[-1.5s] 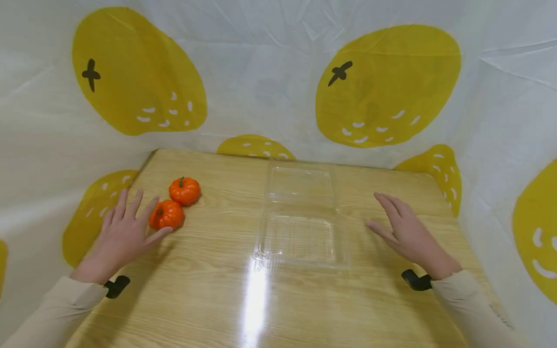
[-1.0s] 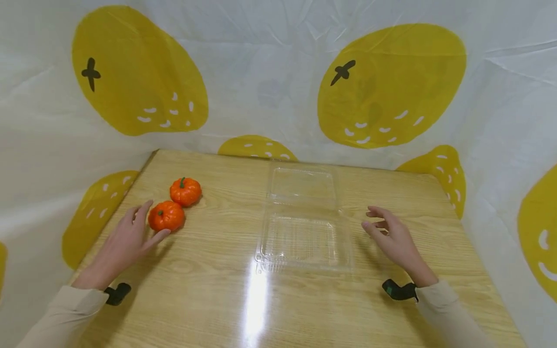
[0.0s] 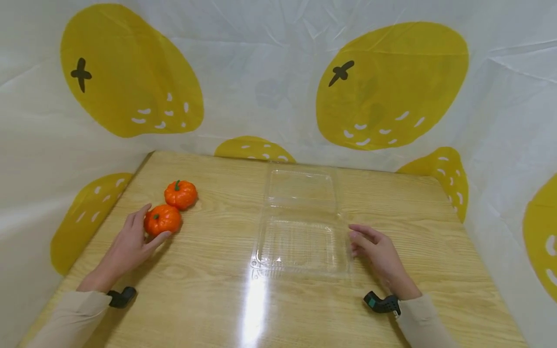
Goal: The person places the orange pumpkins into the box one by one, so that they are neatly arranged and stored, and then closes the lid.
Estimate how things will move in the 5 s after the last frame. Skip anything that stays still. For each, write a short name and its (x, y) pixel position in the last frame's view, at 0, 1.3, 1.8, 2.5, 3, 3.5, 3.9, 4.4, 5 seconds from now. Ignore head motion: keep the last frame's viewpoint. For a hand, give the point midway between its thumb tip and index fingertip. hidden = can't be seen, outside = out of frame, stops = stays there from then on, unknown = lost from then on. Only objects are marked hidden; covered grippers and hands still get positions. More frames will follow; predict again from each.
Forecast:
small orange pumpkin: (163, 220) (155, 216) (167, 214) (188, 211) (206, 211) (225, 211) (240, 218) (251, 220) (265, 223)
left hand: (163, 220) (156, 218) (168, 216) (189, 215) (207, 214) (226, 214) (241, 220) (252, 224) (266, 226)

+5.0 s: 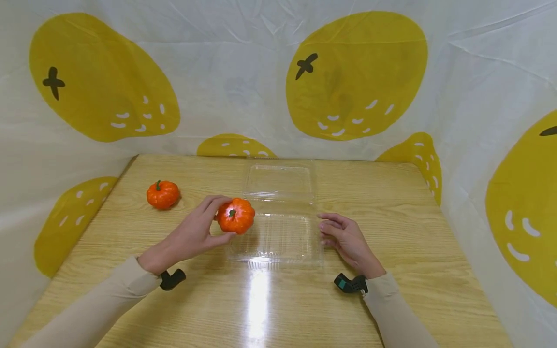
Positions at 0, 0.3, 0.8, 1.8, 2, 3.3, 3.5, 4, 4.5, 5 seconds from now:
small orange pumpkin: (236, 216) (244, 218) (255, 221) (273, 228) (275, 229) (285, 237) (286, 236) (288, 235) (292, 236) (294, 236)
left hand: (238, 219) (245, 221) (257, 224) (276, 231) (278, 232) (290, 240) (291, 238) (292, 236) (297, 236) (297, 233)

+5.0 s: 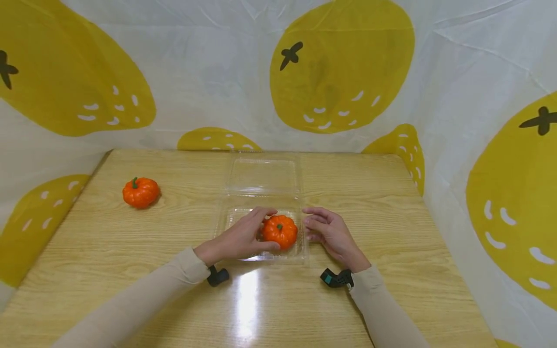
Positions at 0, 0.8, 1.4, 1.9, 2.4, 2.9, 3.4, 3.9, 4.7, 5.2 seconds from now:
left hand: (284, 230) (269, 222) (246, 208) (221, 197) (191, 190) (156, 180) (140, 182) (134, 189) (136, 191) (139, 192)

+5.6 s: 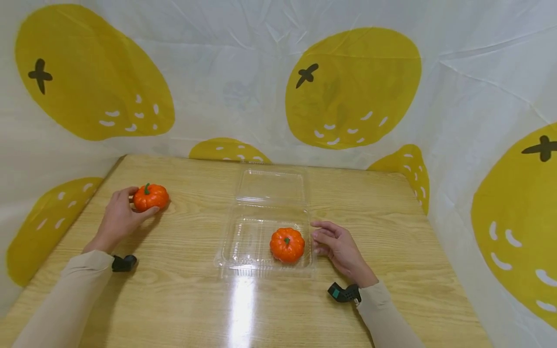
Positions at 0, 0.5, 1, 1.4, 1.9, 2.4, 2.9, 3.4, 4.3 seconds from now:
small orange pumpkin: (151, 198) (150, 199) (154, 197) (157, 198) (168, 198) (179, 199) (186, 200) (195, 199) (211, 202)
left hand: (150, 198) (151, 199) (154, 199) (158, 199) (166, 200) (177, 201) (184, 202) (193, 202) (210, 204)

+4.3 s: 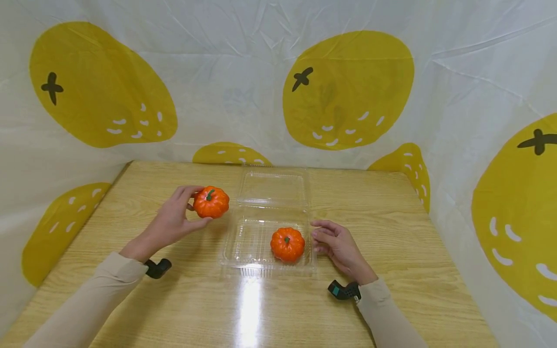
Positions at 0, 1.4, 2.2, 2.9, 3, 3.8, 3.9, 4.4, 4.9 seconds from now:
small orange pumpkin: (211, 202) (235, 214) (244, 222) (249, 229) (249, 230) (256, 238) (256, 238) (256, 239) (254, 242)
left hand: (211, 205) (235, 218) (246, 225) (251, 232) (252, 233) (259, 240) (259, 240) (256, 237) (253, 232)

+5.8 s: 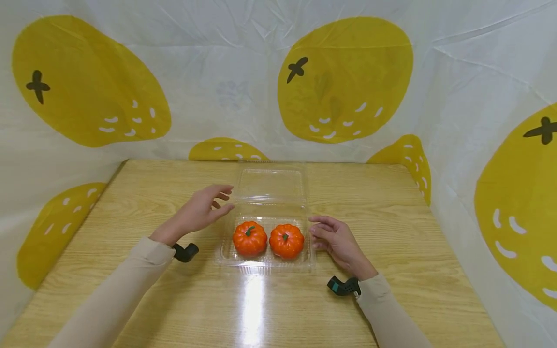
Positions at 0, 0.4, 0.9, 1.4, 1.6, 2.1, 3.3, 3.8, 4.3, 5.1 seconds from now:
clear plastic hinged box lid: (272, 185) (272, 185) (272, 185) (272, 185) (272, 185) (269, 184) (269, 178) (270, 174) (271, 171) (271, 177)
left hand: (238, 198) (231, 189) (229, 185) (237, 185) (237, 184) (239, 183) (237, 175) (236, 172) (238, 163) (228, 152)

